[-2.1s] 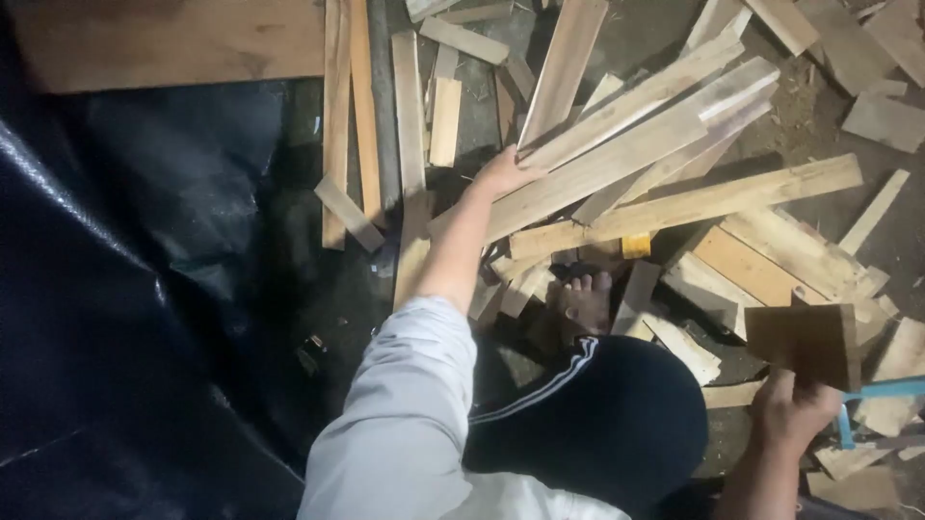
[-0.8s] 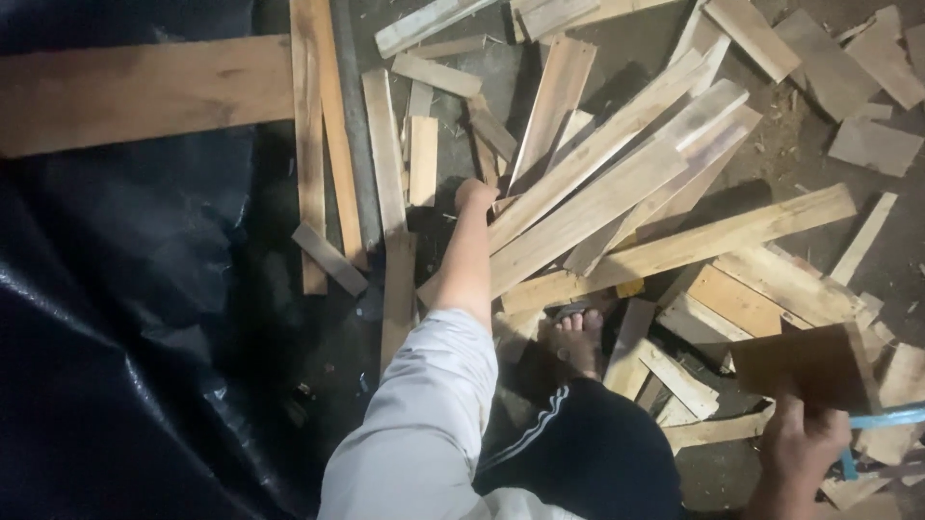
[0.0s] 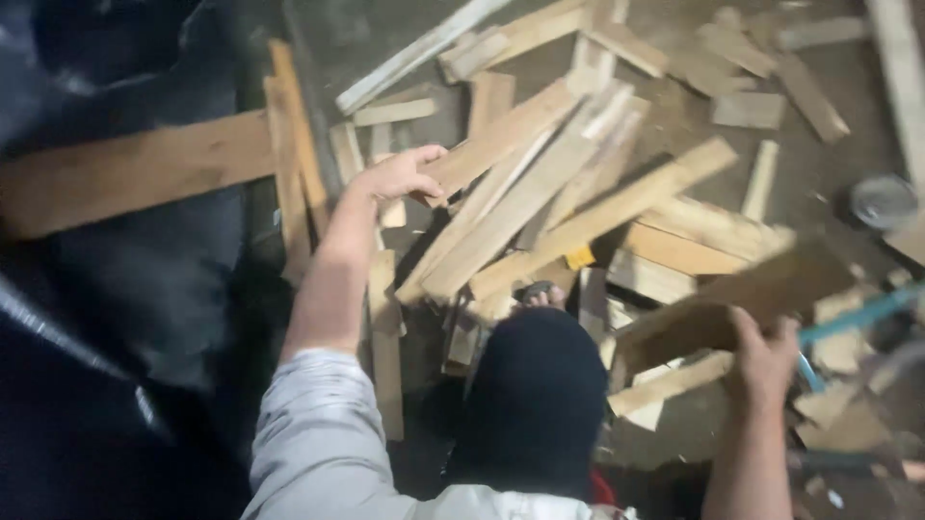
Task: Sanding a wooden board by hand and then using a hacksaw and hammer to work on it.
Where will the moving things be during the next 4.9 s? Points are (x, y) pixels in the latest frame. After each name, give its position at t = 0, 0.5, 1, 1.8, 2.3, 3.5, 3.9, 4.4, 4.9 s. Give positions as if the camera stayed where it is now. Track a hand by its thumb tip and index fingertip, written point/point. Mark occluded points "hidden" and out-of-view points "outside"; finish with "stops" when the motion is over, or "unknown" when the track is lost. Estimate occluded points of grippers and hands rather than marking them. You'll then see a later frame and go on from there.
wide brown wooden board: (734, 303) (722, 369) (677, 379) (702, 369) (705, 340) (678, 319) (666, 308) (682, 323) (685, 330)
narrow brown wooden slat: (503, 137) (733, 251) (763, 269) (598, 196) (601, 217) (606, 242) stops
piece of sandpaper: hidden hidden hidden hidden hidden (656, 302) (675, 327) (675, 323) (698, 325)
left hand: (434, 190)/(450, 165) (642, 235)/(667, 201) (711, 235)/(723, 223) (581, 162)/(574, 160) (671, 219)/(652, 195) (683, 240)/(665, 250) (666, 228)/(648, 245) (699, 253)/(671, 241) (709, 309)/(687, 269)
right hand: (741, 315)/(756, 313) (739, 361)/(749, 356) (691, 366)/(697, 359) (716, 370)/(724, 348) (711, 350)/(729, 326) (597, 326)/(627, 300) (651, 334)/(663, 307) (654, 334)/(661, 303) (686, 328)/(689, 302)

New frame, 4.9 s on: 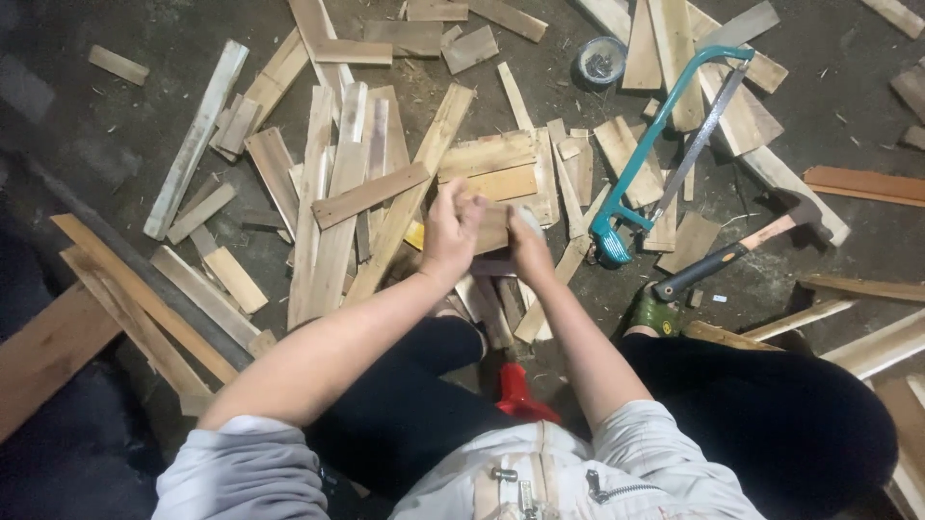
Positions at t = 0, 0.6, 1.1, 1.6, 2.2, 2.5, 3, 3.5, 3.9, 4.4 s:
wide brown wooden board: (487, 225) (519, 233) (488, 228) (481, 200) (486, 212) (474, 212) (464, 178) (482, 182) (474, 218) (477, 194)
piece of sandpaper: (526, 221) (543, 211) (524, 202) (487, 181) (483, 183) (539, 170) (475, 189) (473, 191) (518, 183) (563, 178)
left hand: (482, 198)/(464, 182) (536, 262)/(524, 202) (494, 254)/(482, 233) (473, 243)/(461, 246) (448, 193)/(460, 219) (431, 204)/(444, 238) (397, 189)/(408, 196) (460, 243)/(467, 232) (448, 248)/(458, 218) (435, 239)/(444, 219)
right hand: (518, 229)/(512, 208) (535, 236)/(526, 198) (516, 223)/(496, 186) (495, 229)/(464, 197) (469, 232)/(462, 203) (537, 203)/(516, 181) (459, 228)/(448, 211) (467, 231)/(446, 211) (523, 227)/(493, 180) (557, 213)/(541, 173)

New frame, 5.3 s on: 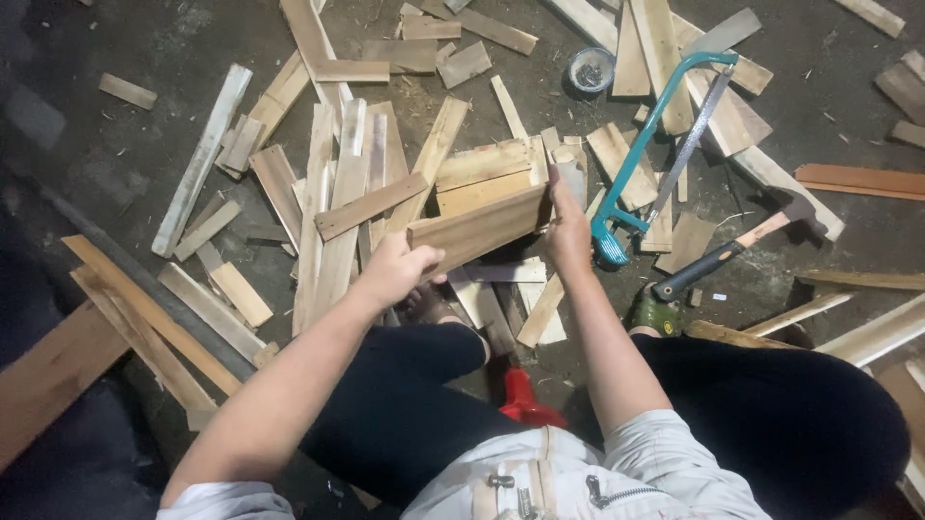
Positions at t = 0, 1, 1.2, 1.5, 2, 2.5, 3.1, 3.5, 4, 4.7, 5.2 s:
wide brown wooden board: (480, 231) (454, 190) (464, 182) (443, 194) (450, 190) (457, 219) (466, 234) (451, 222) (466, 220) (453, 213) (473, 222)
piece of sandpaper: (568, 185) (545, 173) (440, 206) (514, 181) (456, 196) (481, 196) (552, 179) (471, 187) (572, 180) (470, 202) (456, 219)
left hand: (447, 256)/(451, 269) (368, 188)/(394, 194) (401, 179)/(416, 177) (369, 181)/(392, 185) (371, 181)/(387, 187) (423, 234)/(424, 216) (423, 264)/(442, 236) (434, 261)/(445, 233) (402, 241)/(412, 219) (399, 202)/(392, 192) (408, 183)/(420, 197)
right hand: (562, 211)/(549, 168) (539, 206)/(523, 173) (417, 267)/(414, 234) (507, 214)/(489, 192) (444, 238)/(430, 222) (475, 207)/(460, 204) (549, 217)/(529, 181) (475, 226)/(448, 205) (544, 211)/(555, 161) (478, 238)/(447, 219) (459, 249)/(431, 229)

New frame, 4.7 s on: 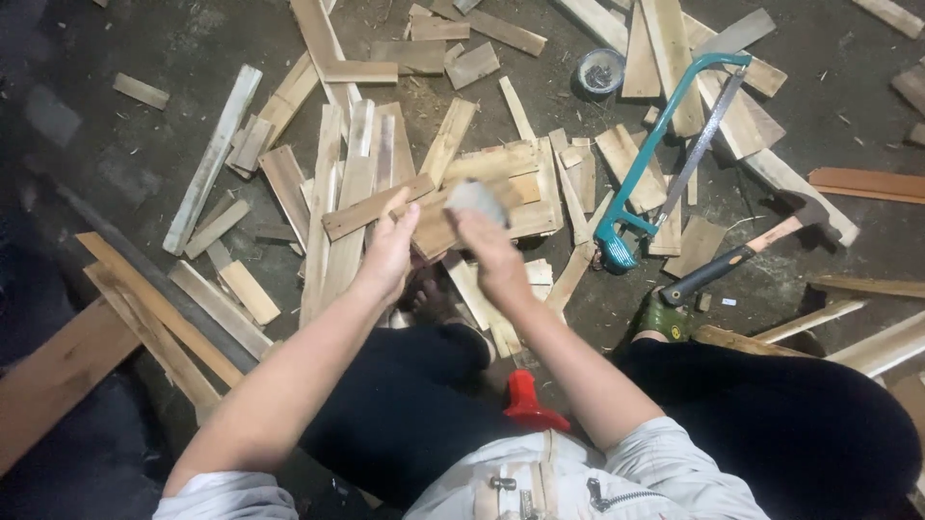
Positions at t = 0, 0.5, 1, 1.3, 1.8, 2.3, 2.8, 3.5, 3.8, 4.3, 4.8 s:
wide brown wooden board: (460, 215) (479, 225) (485, 218) (482, 220) (484, 218) (461, 225) (450, 207) (478, 223) (476, 223) (472, 213) (457, 217)
piece of sandpaper: (477, 205) (462, 222) (460, 212) (456, 215) (464, 211) (514, 227) (530, 184) (501, 182) (561, 183) (555, 185) (477, 216)
left hand: (406, 205)/(399, 194) (415, 186)/(427, 199) (424, 178)/(437, 191) (416, 171)/(434, 189) (418, 178)/(460, 186) (437, 218)/(425, 204) (407, 204)/(398, 193) (443, 246)/(453, 216) (436, 239)/(442, 211) (427, 233)/(440, 205) (448, 227)/(452, 204)
right hand: (484, 242)/(453, 222) (465, 253)/(437, 233) (455, 247)/(435, 231) (448, 251)/(435, 238) (468, 244)/(443, 228) (519, 256)/(494, 230) (529, 218)/(510, 194) (496, 224)/(481, 202) (547, 212)/(540, 173) (558, 225)/(536, 178) (496, 242)/(461, 202)

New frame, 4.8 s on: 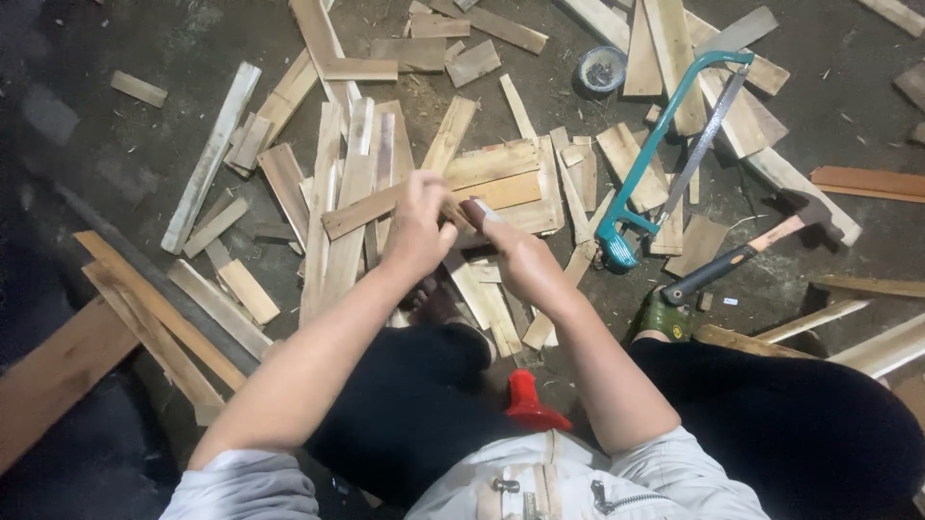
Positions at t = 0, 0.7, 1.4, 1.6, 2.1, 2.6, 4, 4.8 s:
wide brown wooden board: (457, 215) (449, 199) (465, 184) (462, 195) (478, 214) (469, 221) (348, 168) (405, 179)
narrow brown wooden slat: (373, 208) (373, 208) (373, 208) (373, 208) (373, 208) (373, 208) (364, 209) (404, 110)
piece of sandpaper: (477, 215) (468, 226) (467, 200) (560, 163) (479, 184) (444, 209) (517, 283) (540, 286)
left hand: (448, 226)/(452, 202) (435, 206)/(423, 195) (405, 186)/(415, 189) (400, 202)/(411, 191) (422, 266)/(444, 212) (455, 249)/(444, 276) (286, 192)/(267, 176) (345, 193)/(333, 176)
right hand: (496, 242)/(461, 201) (484, 256)/(463, 222) (472, 243)/(451, 221) (558, 199)/(545, 172) (487, 224)/(465, 208) (459, 250)/(430, 230) (534, 292)/(523, 274) (655, 163)/(699, 154)

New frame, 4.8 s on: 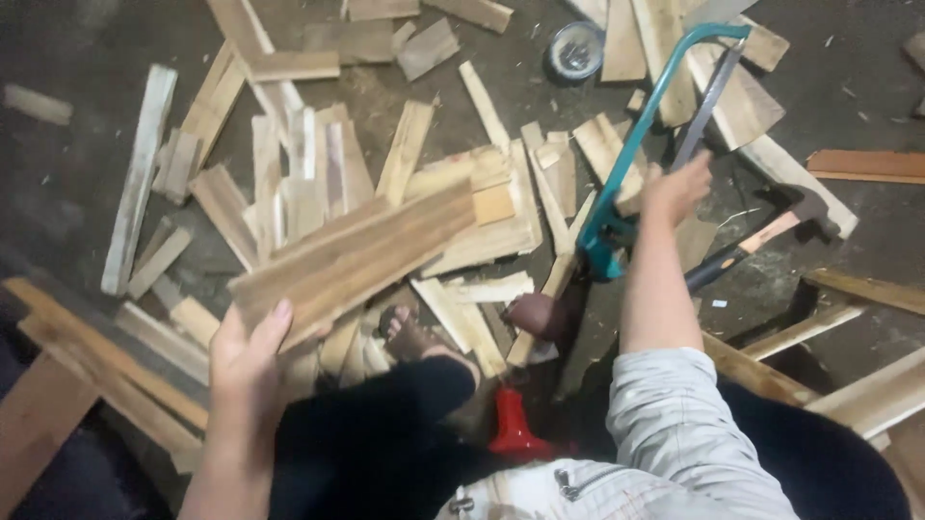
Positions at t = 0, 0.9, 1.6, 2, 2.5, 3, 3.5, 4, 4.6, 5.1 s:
wide brown wooden board: (358, 264) (365, 255) (371, 278) (342, 249) (343, 307) (384, 270) (380, 283) (393, 270) (368, 262) (345, 276)
narrow brown wooden slat: (325, 240) (371, 202) (319, 234) hidden hidden hidden hidden hidden hidden hidden
teal hacksaw: (665, 142) (739, 187) stops
pale yellowish wooden board: (666, 55) (666, 55) (650, 50) (619, 29) (412, 219) (391, 196) (397, 193) (421, 187) (415, 228) (409, 254)
left hand: (284, 304)/(270, 276) (290, 298)/(284, 276) (244, 306)/(271, 293) (188, 280)/(234, 266) (140, 342)/(257, 284) (261, 283)/(260, 268) (178, 280)/(238, 249) (220, 264)/(241, 245) (185, 275)/(223, 296) (151, 289)/(199, 281)
right hand: (657, 166)/(708, 153) (749, 213)/(782, 187) (648, 141)/(671, 135) (626, 147)/(633, 135) (533, 198)/(515, 191) (519, 171)/(514, 141) (505, 201)/(504, 154) (544, 166)/(543, 172) (512, 241)/(513, 204) (503, 242)/(497, 246)

